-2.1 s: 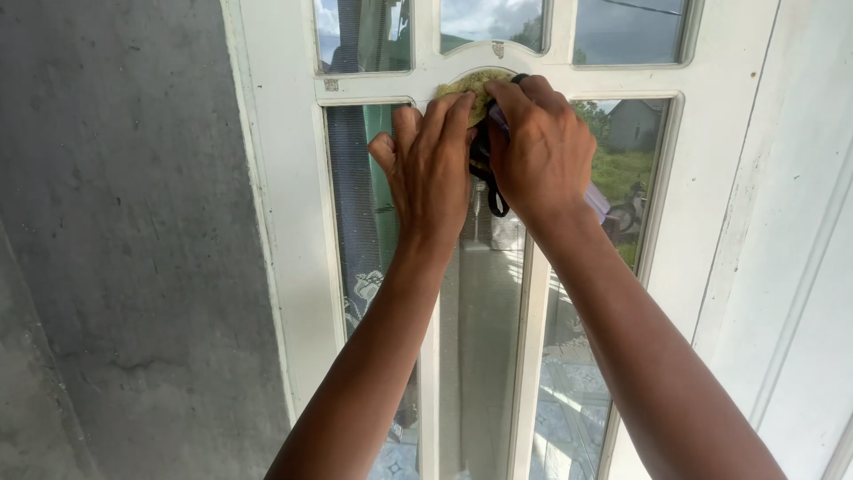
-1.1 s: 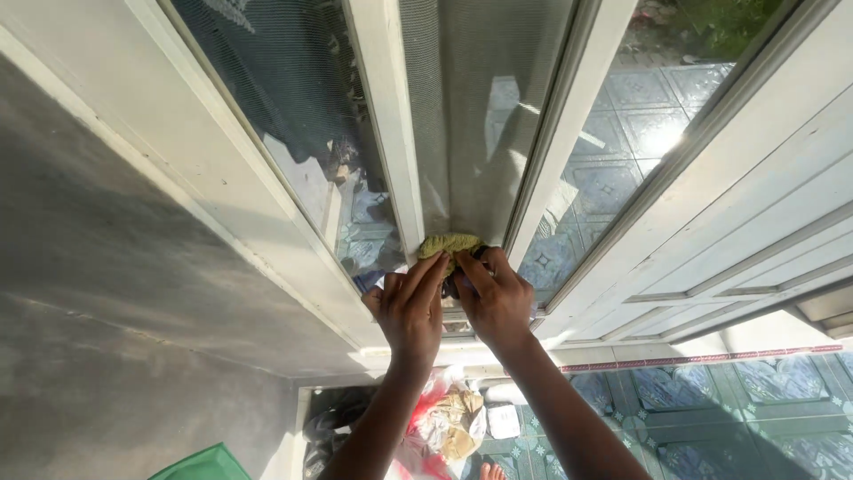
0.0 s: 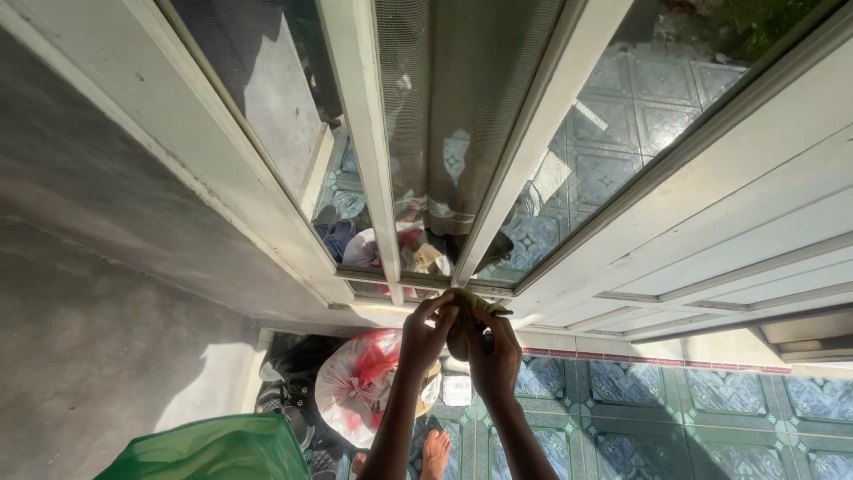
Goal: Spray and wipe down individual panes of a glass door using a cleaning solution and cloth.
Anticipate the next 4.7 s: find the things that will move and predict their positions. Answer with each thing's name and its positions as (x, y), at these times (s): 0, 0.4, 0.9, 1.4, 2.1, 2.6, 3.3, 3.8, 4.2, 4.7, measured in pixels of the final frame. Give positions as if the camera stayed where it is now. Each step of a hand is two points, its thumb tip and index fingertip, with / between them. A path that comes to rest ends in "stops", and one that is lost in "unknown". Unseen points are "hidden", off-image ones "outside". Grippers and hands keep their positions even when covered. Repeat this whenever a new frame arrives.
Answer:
yellow-green cloth with black trim: (467, 317) (474, 372) (486, 411) (487, 334) (470, 329) (437, 242) hidden hidden hidden hidden
small translucent purple spray bottle: hidden (532, 447) outside (563, 376) (551, 330) (538, 279) outside hidden hidden hidden
left hand: (453, 311)/(451, 296) (447, 335)/(448, 330) (439, 367)/(443, 338) (434, 324)/(441, 319) (455, 336)/(434, 326) (387, 222)/(365, 197) unknown
right hand: (471, 326)/(478, 312) (508, 398)/(508, 376) (540, 417)/(542, 358) (534, 325)/(526, 291) (498, 322)/(489, 297) (493, 262)/(516, 202) unknown

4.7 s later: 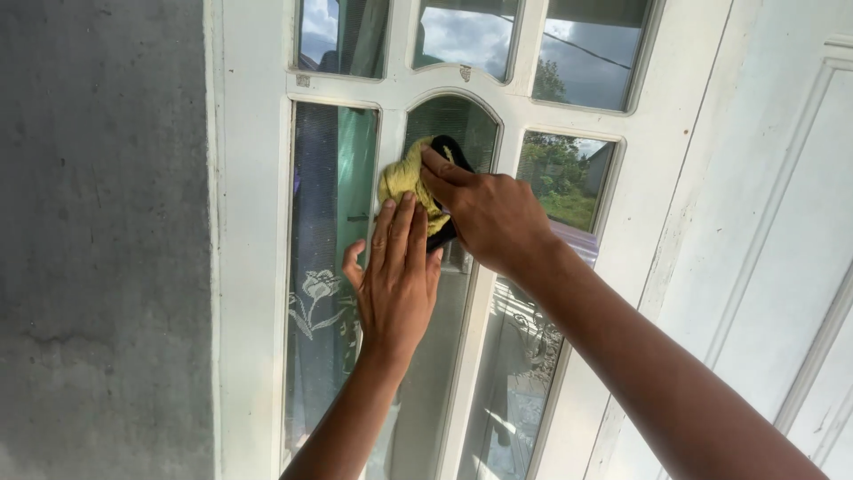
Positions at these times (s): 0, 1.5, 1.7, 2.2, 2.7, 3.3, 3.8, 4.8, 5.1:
yellow-green cloth with black trim: (420, 187) (438, 274) (448, 182) (447, 209) (425, 384) outside outside outside outside
small translucent purple spray bottle: (568, 240) (549, 372) (560, 284) (546, 311) (513, 460) hidden hidden hidden hidden
left hand: (435, 249)/(417, 212) (405, 294)/(426, 258) (421, 207)/(431, 166) (425, 220)/(433, 191) (399, 407)/(413, 375) outside outside outside outside
right hand: (462, 205)/(421, 165) (472, 312)/(460, 268) (481, 209)/(467, 172) (468, 235)/(465, 202) (440, 410)/(439, 382) outside outside outside outside

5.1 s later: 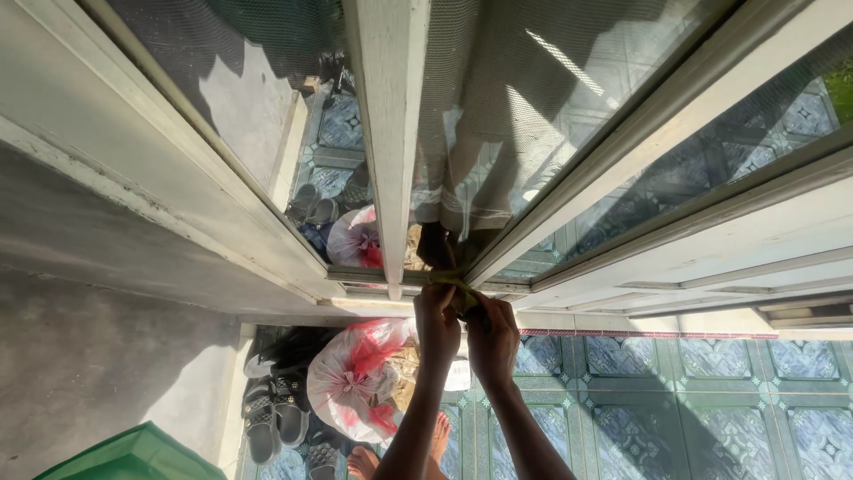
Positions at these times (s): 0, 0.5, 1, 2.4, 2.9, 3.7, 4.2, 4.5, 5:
yellow-green cloth with black trim: (457, 292) (483, 287) (447, 313) (422, 294) (455, 263) (461, 271) (449, 291) (422, 281) (430, 275)
left hand: (450, 306)/(453, 286) (468, 297)/(478, 272) (434, 320)/(428, 298) (408, 305)/(394, 308) (445, 267)/(426, 277) (456, 277)/(441, 266) (441, 289)/(426, 286) (404, 287)/(391, 292) (407, 275)/(399, 277)
right hand: (475, 313)/(476, 290) (501, 307)/(510, 285) (467, 320)/(468, 304) (442, 300)/(443, 288) (476, 278)/(480, 261) (467, 295)/(475, 280) (457, 303)/(463, 292) (434, 291)/(432, 279) (456, 285)/(456, 273)

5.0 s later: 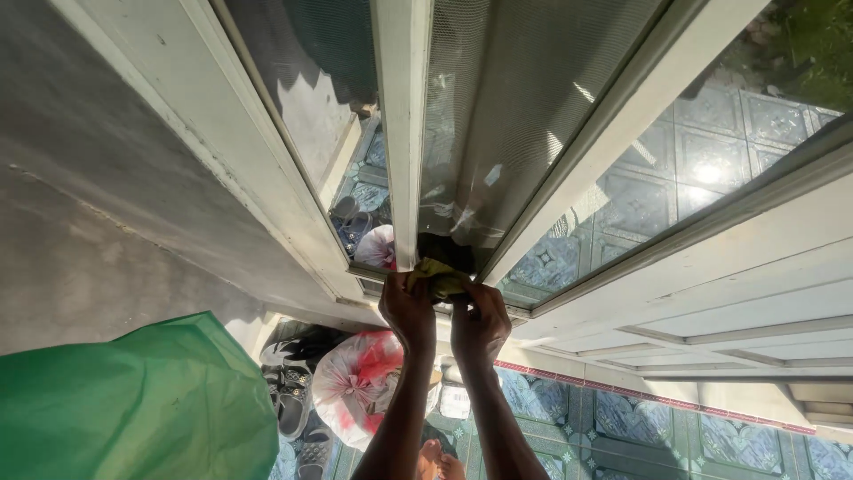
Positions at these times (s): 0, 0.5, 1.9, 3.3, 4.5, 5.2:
yellow-green cloth with black trim: (440, 280) (444, 252) (473, 318) hidden hidden hidden
left hand: (419, 277)/(413, 278) (422, 242)/(405, 255) (455, 304)/(444, 303) unknown
right hand: (462, 293)/(463, 281) (466, 278)/(467, 262) (491, 348)/(500, 332) unknown

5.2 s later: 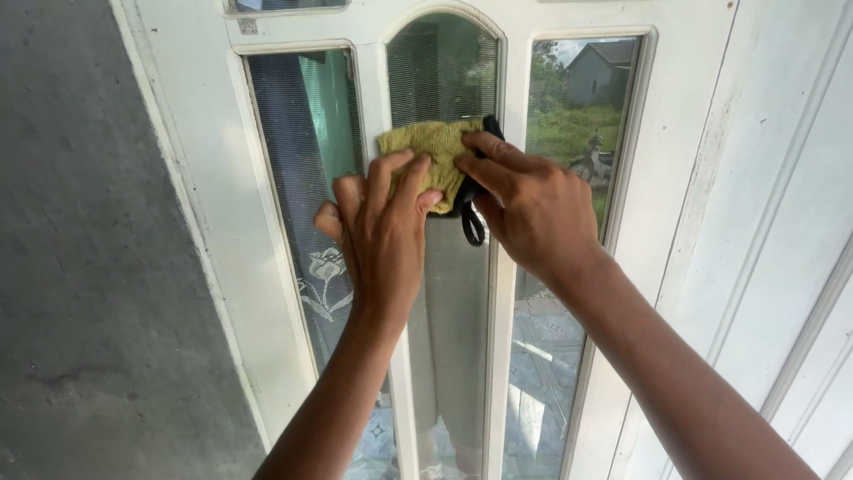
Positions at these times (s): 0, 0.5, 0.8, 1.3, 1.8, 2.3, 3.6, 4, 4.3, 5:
yellow-green cloth with black trim: (437, 163) (439, 199) (434, 47) (464, 174) (436, 66) (439, 194) outside outside outside outside
small translucent purple spray bottle: hidden (608, 284) (583, 202) hidden hidden hidden hidden hidden hidden hidden
left hand: (434, 191)/(424, 160) (430, 227)/(420, 196) (422, 81)/(429, 36) (461, 202)/(480, 171) (424, 88)/(414, 40) (437, 218)/(426, 184) outside outside outside outside
right hand: (470, 183)/(462, 161) (502, 229)/(467, 195) (452, 110)/(454, 79) (472, 232)/(484, 212) (468, 102)/(450, 46) (470, 215)/(458, 188) outside outside outside outside

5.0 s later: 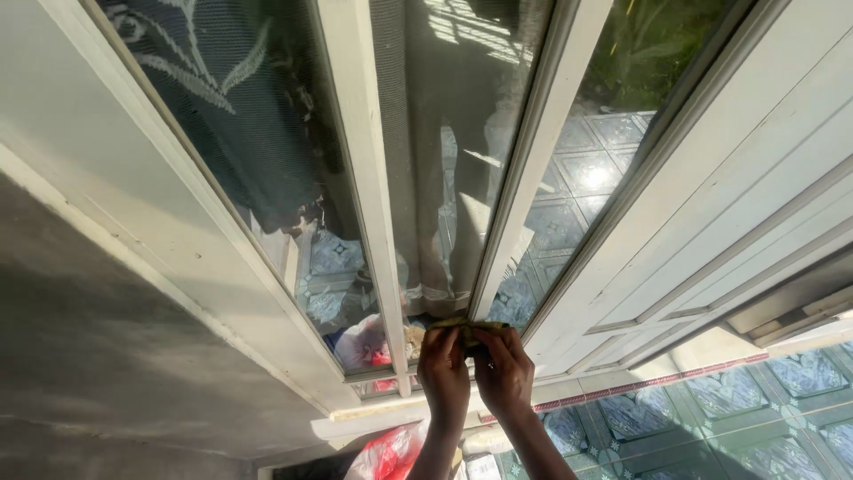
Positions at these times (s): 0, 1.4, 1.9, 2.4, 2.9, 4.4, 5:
yellow-green cloth with black trim: (467, 333) outside (487, 168) (447, 308) (487, 374) (729, 380) (719, 360)
small translucent purple spray bottle: hidden outside (660, 224) hidden hidden (763, 332) (763, 331)
right hand: (478, 343)/(476, 330) outside (540, 193)/(523, 177) (483, 323)/(469, 312) (519, 379)/(511, 365) (731, 347)/(705, 345) (720, 314)/(700, 330)

